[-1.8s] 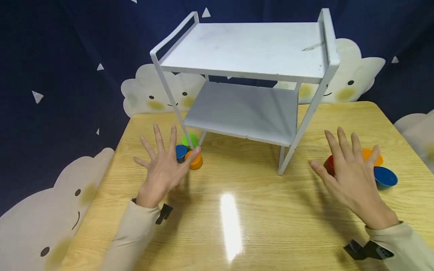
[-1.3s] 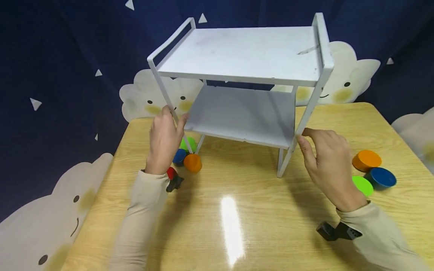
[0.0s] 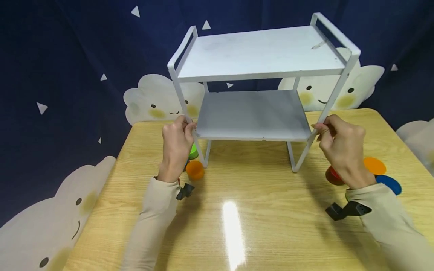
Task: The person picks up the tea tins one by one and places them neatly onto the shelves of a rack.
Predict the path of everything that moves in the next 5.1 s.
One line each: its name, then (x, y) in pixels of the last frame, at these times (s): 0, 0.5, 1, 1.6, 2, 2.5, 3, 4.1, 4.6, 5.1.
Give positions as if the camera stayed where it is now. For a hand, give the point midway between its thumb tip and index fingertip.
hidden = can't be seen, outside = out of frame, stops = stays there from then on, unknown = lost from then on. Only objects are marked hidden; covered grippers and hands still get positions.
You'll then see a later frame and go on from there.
red round tea tin: (335, 175) (335, 175) (335, 175) (335, 175) (335, 175) (326, 170) (329, 171) (293, 161) (265, 142) (238, 127)
left hand: (196, 124) (205, 129) (204, 129) (200, 132) (203, 135) stops
right hand: (320, 124) (330, 120) (327, 120) (331, 156) (335, 169) (334, 171) (335, 169) (299, 160) (268, 142) (239, 128)

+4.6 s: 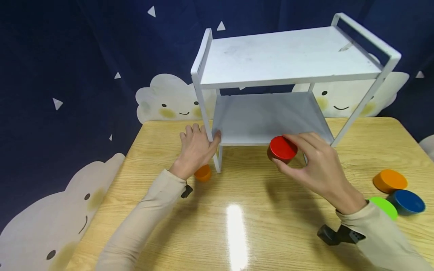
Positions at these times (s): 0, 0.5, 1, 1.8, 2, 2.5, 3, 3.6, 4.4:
red round tea tin: (282, 150) (251, 132) (236, 128) (231, 129) stops
right hand: (281, 148) (251, 132) (235, 127) (229, 129) (231, 128) (268, 127) (307, 142) (354, 183) (379, 203)

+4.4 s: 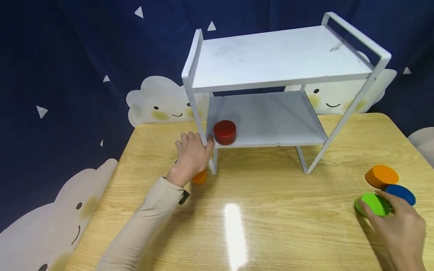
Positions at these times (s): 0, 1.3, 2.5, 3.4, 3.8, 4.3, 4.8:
green round tea tin: (372, 205) (362, 203) (347, 196) (319, 178) (305, 169) (290, 161) (280, 154)
right hand: (372, 199) (364, 199) (347, 193) (319, 177) (307, 168) (291, 160) (280, 152)

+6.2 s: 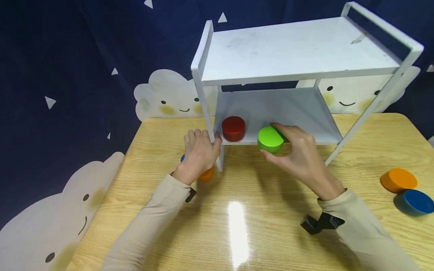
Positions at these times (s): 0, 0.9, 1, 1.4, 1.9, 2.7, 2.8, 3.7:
green round tea tin: (271, 139) (262, 128) stops
right hand: (269, 139) (260, 128) (260, 128) (260, 127) (260, 129) (278, 132) (282, 133) (366, 183)

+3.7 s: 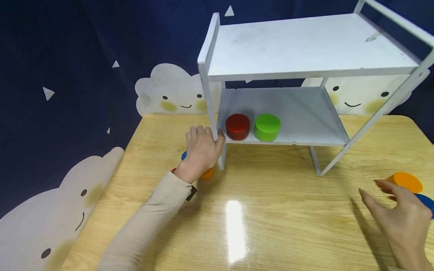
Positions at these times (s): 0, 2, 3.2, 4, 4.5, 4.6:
blue round tea tin: (423, 205) hidden (375, 186) (354, 180) (345, 170) (344, 169)

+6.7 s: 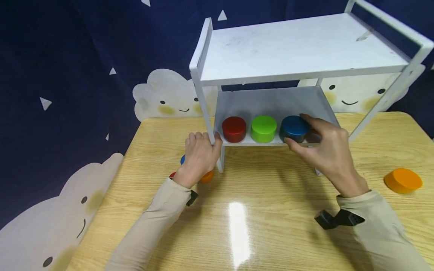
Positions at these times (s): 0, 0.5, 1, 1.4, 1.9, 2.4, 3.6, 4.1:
right hand: (295, 129) (295, 130) (295, 130) (295, 129) (296, 130) (295, 129) (329, 148) (361, 164)

